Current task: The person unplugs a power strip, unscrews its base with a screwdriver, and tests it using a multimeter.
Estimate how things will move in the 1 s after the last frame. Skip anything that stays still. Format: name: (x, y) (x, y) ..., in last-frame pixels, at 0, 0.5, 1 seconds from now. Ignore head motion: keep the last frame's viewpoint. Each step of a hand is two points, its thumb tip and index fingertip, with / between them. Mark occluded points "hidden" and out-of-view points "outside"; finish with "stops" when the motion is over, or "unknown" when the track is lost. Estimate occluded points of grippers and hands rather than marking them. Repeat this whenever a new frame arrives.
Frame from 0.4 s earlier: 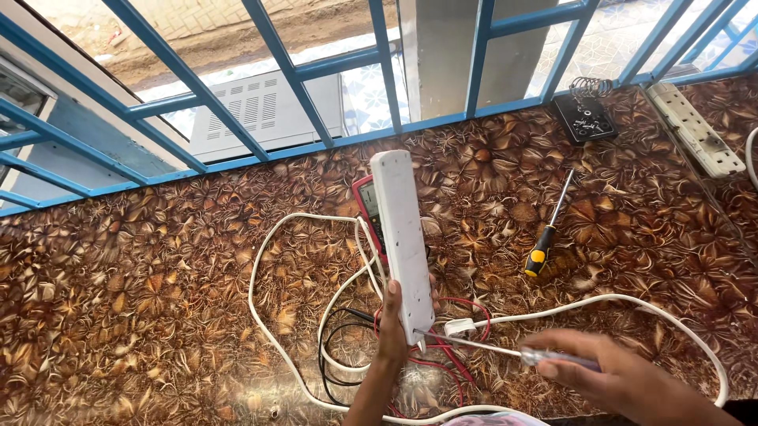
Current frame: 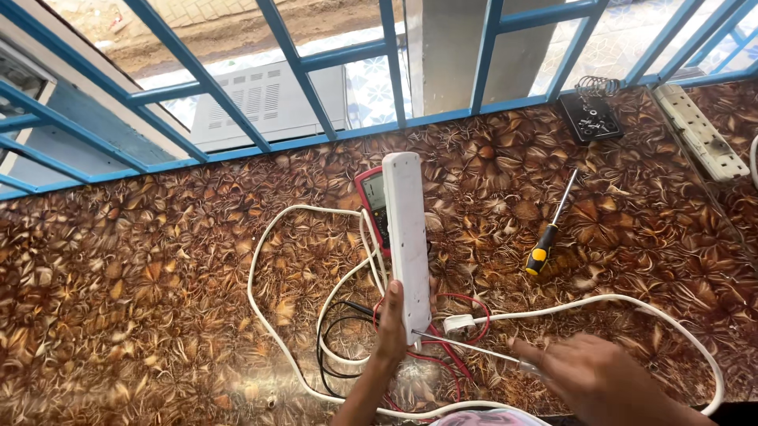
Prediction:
white power strip with cord: (407, 246) (392, 244) (385, 243)
screwdriver with clear purple handle: (518, 361) (513, 338) (512, 345)
left hand: (396, 287)/(426, 270) (383, 282)/(422, 269) (379, 281)/(416, 266)
right hand: (542, 389)/(517, 351) (548, 355)/(543, 332) (548, 375)/(542, 327)

